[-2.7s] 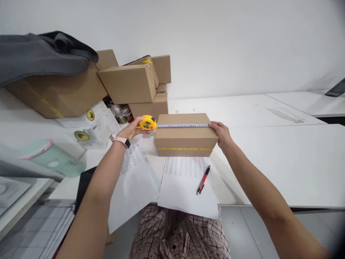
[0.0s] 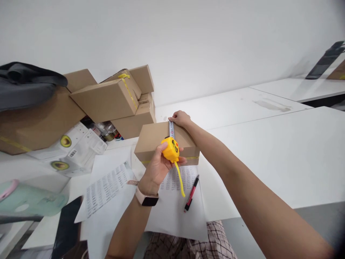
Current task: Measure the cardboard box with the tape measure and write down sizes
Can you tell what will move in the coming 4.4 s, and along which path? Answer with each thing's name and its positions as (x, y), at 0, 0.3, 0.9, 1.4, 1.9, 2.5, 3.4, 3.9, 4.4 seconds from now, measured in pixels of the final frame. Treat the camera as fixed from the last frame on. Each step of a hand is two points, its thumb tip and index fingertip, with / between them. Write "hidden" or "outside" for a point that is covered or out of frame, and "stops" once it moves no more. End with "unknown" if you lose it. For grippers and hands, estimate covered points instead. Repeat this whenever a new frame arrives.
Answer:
yellow tape measure: (170, 150) (172, 166) (136, 169) (136, 147) (182, 184) (186, 183) (165, 210) (172, 213) (157, 195)
cardboard box with yellow tape: (166, 144) (166, 144) (166, 144) (172, 134) (170, 136) (167, 136) (170, 142) (174, 139) (174, 139)
left hand: (168, 142)/(175, 144) (169, 159)/(177, 157) (139, 172)/(135, 161) (142, 150)/(138, 139) (186, 189)/(181, 170) (192, 190)/(181, 169) (174, 223)/(160, 193) (181, 232)/(169, 194) (164, 205)/(152, 186)
right hand: (168, 118)/(174, 120) (168, 120)/(174, 121) (202, 138)/(199, 131) (188, 109)/(189, 115) (176, 108)/(182, 115) (170, 112)/(182, 114) (180, 149)/(186, 145) (196, 166)/(191, 168) (191, 188)/(194, 192)

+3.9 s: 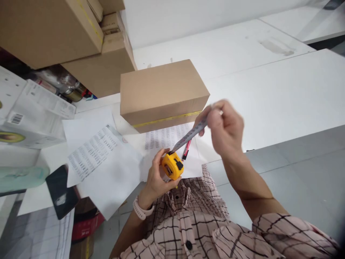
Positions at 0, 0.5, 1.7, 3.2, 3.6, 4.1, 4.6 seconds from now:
yellow tape measure: (172, 165) (152, 153) (164, 146) stops
red and black pen: (187, 148) (189, 146) (223, 136) stops
left hand: (179, 176)/(165, 150) (161, 160)/(145, 145) (195, 161)/(196, 150) (207, 165)/(203, 148) stops
right hand: (207, 113)/(196, 119) (186, 142)/(188, 145) (204, 134)/(204, 135) (203, 136)/(210, 141) stops

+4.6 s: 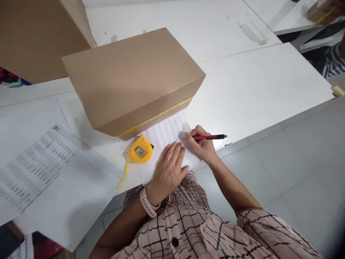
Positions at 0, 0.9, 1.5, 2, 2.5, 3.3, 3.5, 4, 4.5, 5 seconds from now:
yellow tape measure: (140, 151) (145, 149) (164, 176) outside (31, 98) (184, 183) (168, 138) (186, 148) (108, 158) (44, 125)
cardboard box with yellow tape: (135, 82) (135, 82) (135, 82) (135, 82) (135, 82) (135, 82) (135, 82) (135, 82) (145, 93) (141, 75)
red and black pen: (206, 137) (206, 130) (253, 164) stops
left hand: (189, 165)/(185, 149) (153, 152)/(143, 138) (169, 186)/(156, 151) outside outside/(17, 70) (196, 212)/(187, 163) (175, 144)/(181, 128) (190, 139)/(189, 130) (108, 158)/(99, 140) (26, 117)/(36, 85)
right hand: (186, 134)/(193, 140) (214, 123)/(205, 115) (193, 151)/(183, 144) (196, 22)/(201, 23) (176, 44)/(172, 58) (118, 13)/(134, 34) (108, 21)/(125, 33) (139, 4)/(133, 36) (206, 50)/(189, 59) outside/(158, 10)

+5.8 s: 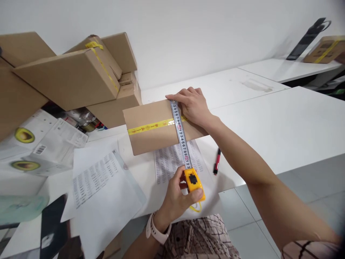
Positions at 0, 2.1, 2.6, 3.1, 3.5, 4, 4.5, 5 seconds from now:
yellow tape measure: (194, 185) (150, 131) (155, 122) stops
red and black pen: (217, 160) (219, 159) (231, 160) (221, 169) (227, 168) stops
left hand: (203, 191)/(193, 172) (166, 153)/(139, 121) (190, 170)/(192, 152) (211, 205)/(204, 171) (210, 199)/(204, 173) stops
right hand: (178, 100)/(166, 98) (213, 158)/(217, 149) (230, 165)/(228, 158) (207, 164)/(206, 162) (207, 164)/(214, 170) stops

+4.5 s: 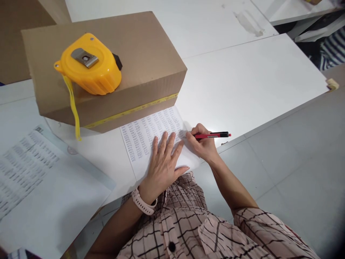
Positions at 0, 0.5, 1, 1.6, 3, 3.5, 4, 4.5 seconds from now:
yellow tape measure: (90, 65) (90, 65) (90, 65) (90, 65) (90, 65) (90, 65) (135, 150) (145, 213)
red and black pen: (208, 135) (208, 135) (208, 134) (208, 134) (197, 126) stops
left hand: (187, 166)/(183, 141) (187, 165)/(182, 142) (187, 165)/(182, 142) (187, 165)/(182, 142) (186, 164)/(182, 142) (112, 98)/(78, 54) (156, 173)/(138, 133) (150, 229)/(140, 184)
right hand: (187, 133)/(193, 138) (187, 132)/(194, 138) (187, 132)/(194, 138) (187, 132)/(195, 138) (204, 121)/(193, 109) (204, 117)/(199, 107) (213, 124)/(204, 118) (190, 191)/(180, 183)

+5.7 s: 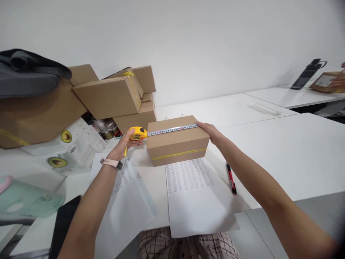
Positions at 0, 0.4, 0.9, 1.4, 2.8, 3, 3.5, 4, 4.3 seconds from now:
yellow tape measure: (138, 134) (138, 135) (181, 180) (185, 159) (123, 172) (111, 174) (137, 146) (141, 142) (160, 136)
cardboard box with yellow tape: (178, 140) (178, 140) (178, 140) (178, 140) (178, 140) (178, 140) (186, 136) (181, 138) (180, 139)
left hand: (136, 129)/(142, 134) (136, 130)/(142, 135) (187, 186)/(189, 173) (185, 154)/(193, 155) (122, 171)/(125, 163) (112, 170)/(113, 164) (139, 144)/(139, 138) (146, 139)/(143, 136) (170, 141)/(156, 127)
right hand: (196, 122)/(197, 128) (196, 123)/(205, 127) (179, 110)/(181, 115) (171, 117)/(175, 120) (212, 127)/(212, 132) (215, 132)/(213, 137) (215, 125)/(215, 114) (203, 119)/(199, 118) (202, 123)/(201, 124)

